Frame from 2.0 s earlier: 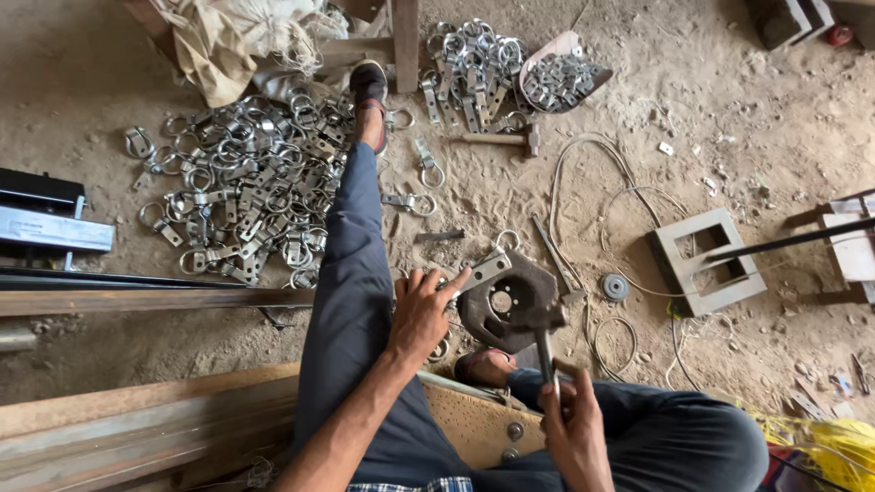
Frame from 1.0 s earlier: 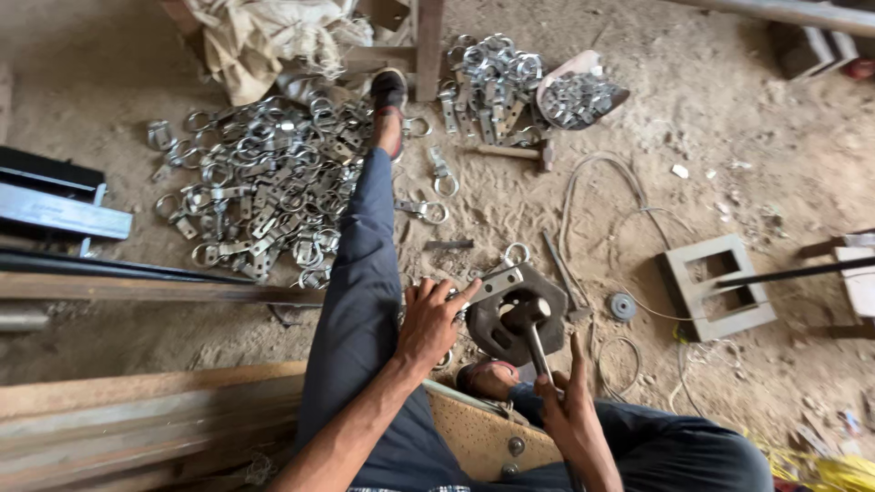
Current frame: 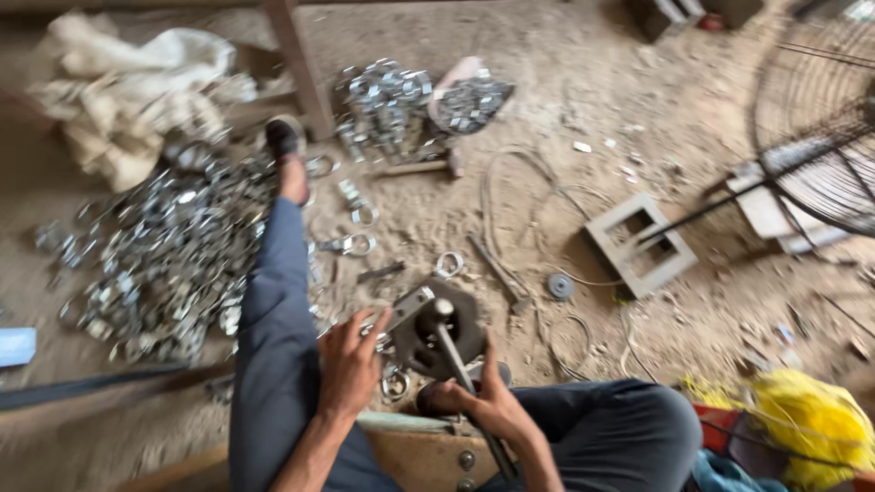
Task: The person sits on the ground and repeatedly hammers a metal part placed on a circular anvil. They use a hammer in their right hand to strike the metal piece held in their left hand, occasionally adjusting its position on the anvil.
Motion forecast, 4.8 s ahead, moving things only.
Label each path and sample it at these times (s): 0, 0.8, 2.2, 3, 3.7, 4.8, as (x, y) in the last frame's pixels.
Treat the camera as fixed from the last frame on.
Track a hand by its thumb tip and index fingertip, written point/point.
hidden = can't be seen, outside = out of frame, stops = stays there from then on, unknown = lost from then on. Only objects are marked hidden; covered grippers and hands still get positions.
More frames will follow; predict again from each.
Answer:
steel strap bracket with ring: (394, 317) (341, 323) (354, 321) (370, 312) (382, 312) (349, 325)
left hand: (373, 352)/(386, 310) (357, 339)/(345, 330) (371, 345)/(371, 328) (380, 348)/(381, 317) (383, 346)/(388, 315) (355, 330)/(365, 332)
right hand: (446, 386)/(490, 327) (453, 388)/(490, 330) (456, 389)/(493, 325) (458, 387)/(494, 325) (467, 393)/(491, 324) (469, 389)/(488, 322)

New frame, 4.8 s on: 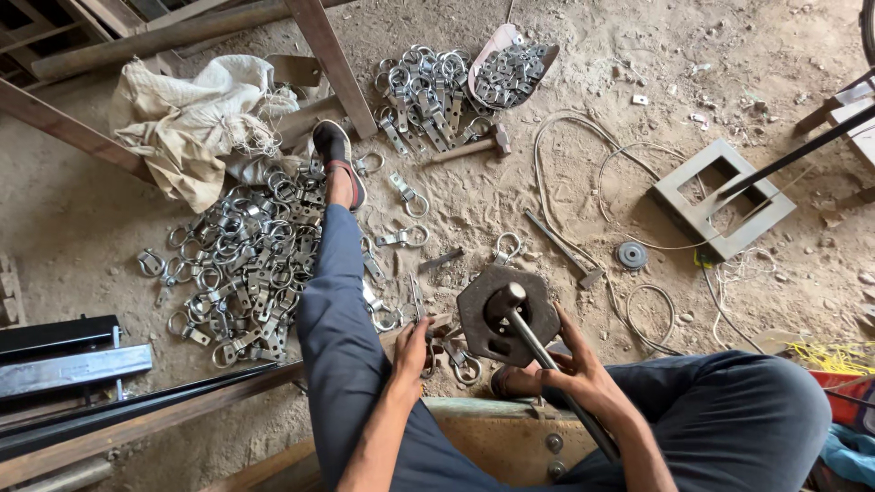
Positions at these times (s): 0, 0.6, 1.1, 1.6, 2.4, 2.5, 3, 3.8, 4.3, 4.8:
steel strap bracket with ring: (418, 314) (439, 312) (442, 312) (440, 312) (440, 310) (439, 309) (433, 316) stops
left hand: (424, 319)/(435, 320) (434, 322)/(455, 327) (430, 320)/(436, 321) (430, 320)/(438, 323) (430, 319)/(441, 322) (430, 319)/(440, 322) (419, 317)/(448, 313) (430, 323)/(445, 326) stops

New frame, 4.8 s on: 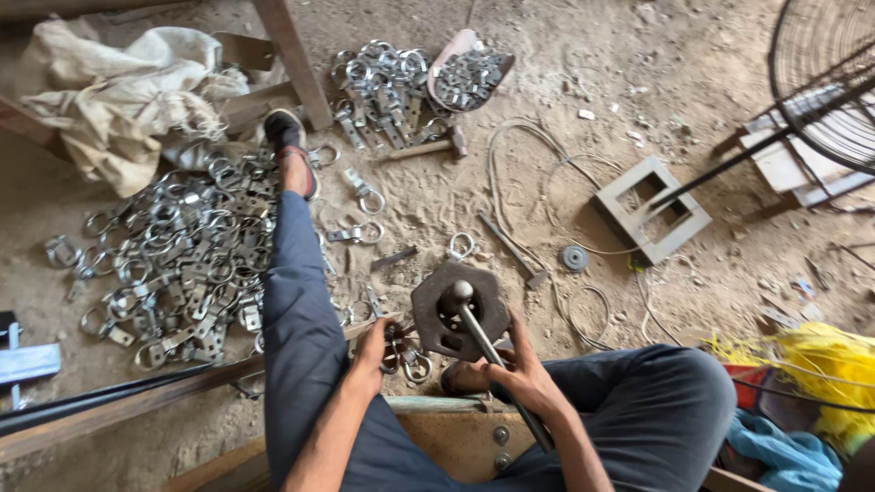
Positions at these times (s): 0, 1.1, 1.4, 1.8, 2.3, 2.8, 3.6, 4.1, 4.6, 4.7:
left hand: (384, 320)/(398, 324) (375, 317)/(395, 326) (374, 318)/(396, 327) (375, 318)/(395, 328) (378, 318)/(397, 328) (365, 316)/(391, 325) (385, 323)/(399, 329) stops

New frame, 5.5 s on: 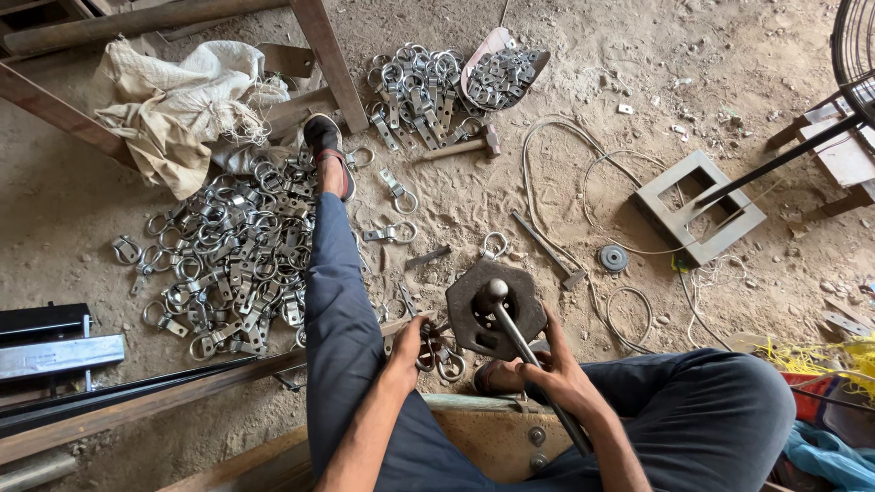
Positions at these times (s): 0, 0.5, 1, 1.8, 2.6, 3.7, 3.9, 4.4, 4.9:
metal-handled hammer: (517, 336) (516, 337) (517, 337) (511, 329) (514, 331) (512, 308) (532, 313) (506, 336) (510, 333)
steel strap bracket with ring: (413, 312) (413, 312) (427, 312) (429, 313) (448, 301) (445, 310) (440, 307) (402, 293) (397, 290)
left hand: (419, 319)/(435, 324) (420, 318)/(434, 325) (428, 317)/(439, 320) (436, 308)/(436, 305) (449, 327)/(435, 298) (450, 337)/(436, 302) (443, 327)/(432, 303) (413, 304)/(418, 299) (415, 304)/(415, 291)
right hand: (521, 371)/(548, 302) (521, 371)/(548, 303) (522, 372)/(546, 302) (517, 363)/(546, 298) (520, 366)/(548, 301) (514, 354)/(516, 311) (535, 357)/(545, 314) (517, 373)/(517, 330) (515, 372)/(547, 307)

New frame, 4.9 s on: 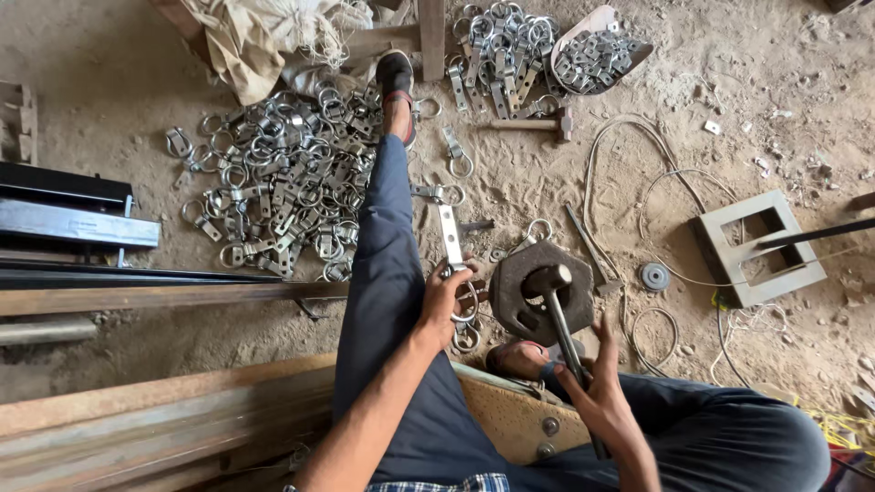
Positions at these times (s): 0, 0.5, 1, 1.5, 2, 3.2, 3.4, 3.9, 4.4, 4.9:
steel strap bracket with ring: (453, 253) (455, 254) (457, 258) (464, 264) (474, 260) (479, 265) (483, 265) (481, 271) (467, 262) (466, 250)
left hand: (468, 271)/(470, 259) (451, 258)/(473, 257) (457, 266)/(475, 264) (469, 273)/(481, 266) (476, 276)/(486, 274) (480, 280)/(482, 284) (481, 279)/(476, 283) (481, 282)/(484, 294) (473, 270)/(481, 274) (476, 270)/(480, 257)
right hand: (557, 365)/(606, 309) (551, 365)/(598, 303) (557, 361)/(599, 294) (557, 358)/(599, 294) (558, 357)/(599, 293) (559, 352)/(602, 292) (563, 349)/(601, 290) (567, 349)/(602, 284) (556, 375)/(591, 309) (678, 279)/(662, 251)

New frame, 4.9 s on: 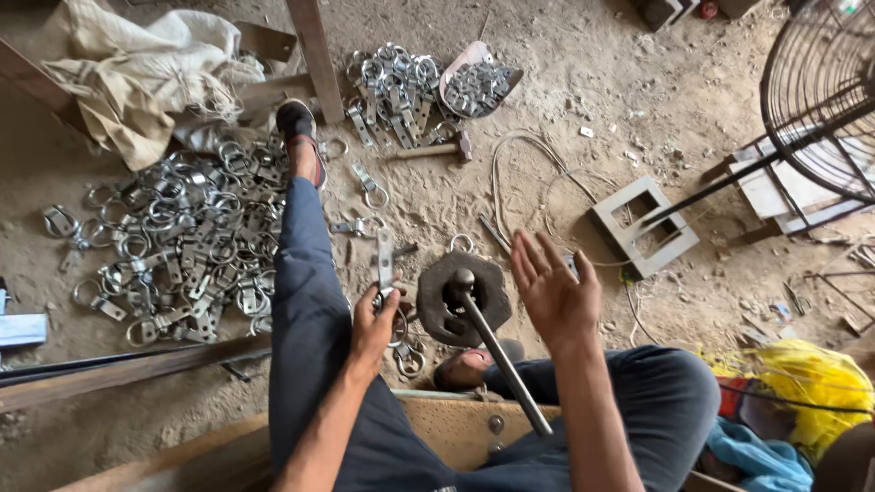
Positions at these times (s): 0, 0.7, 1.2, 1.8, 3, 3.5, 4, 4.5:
metal-handled hammer: (483, 329) (487, 318) (494, 311) (492, 294) (505, 301) (505, 299) (505, 298) (542, 291)
steel strap bracket with ring: (386, 276) (420, 300) (425, 308) (425, 307) (414, 302) (413, 305) (417, 299) (420, 299)
left hand: (398, 294)/(400, 280) (415, 310)/(408, 298) (416, 320)/(416, 316) (419, 317)/(414, 314) (398, 300)/(419, 301) (415, 317)/(409, 299) (407, 310)/(411, 301) (408, 312)/(407, 303)
right hand: (564, 261)/(552, 240) (496, 359)/(502, 315) (504, 350)/(504, 309) (501, 340)/(502, 301) (510, 334)/(514, 298) (510, 333)/(512, 296) (511, 329)/(513, 298) (529, 330)/(534, 299)

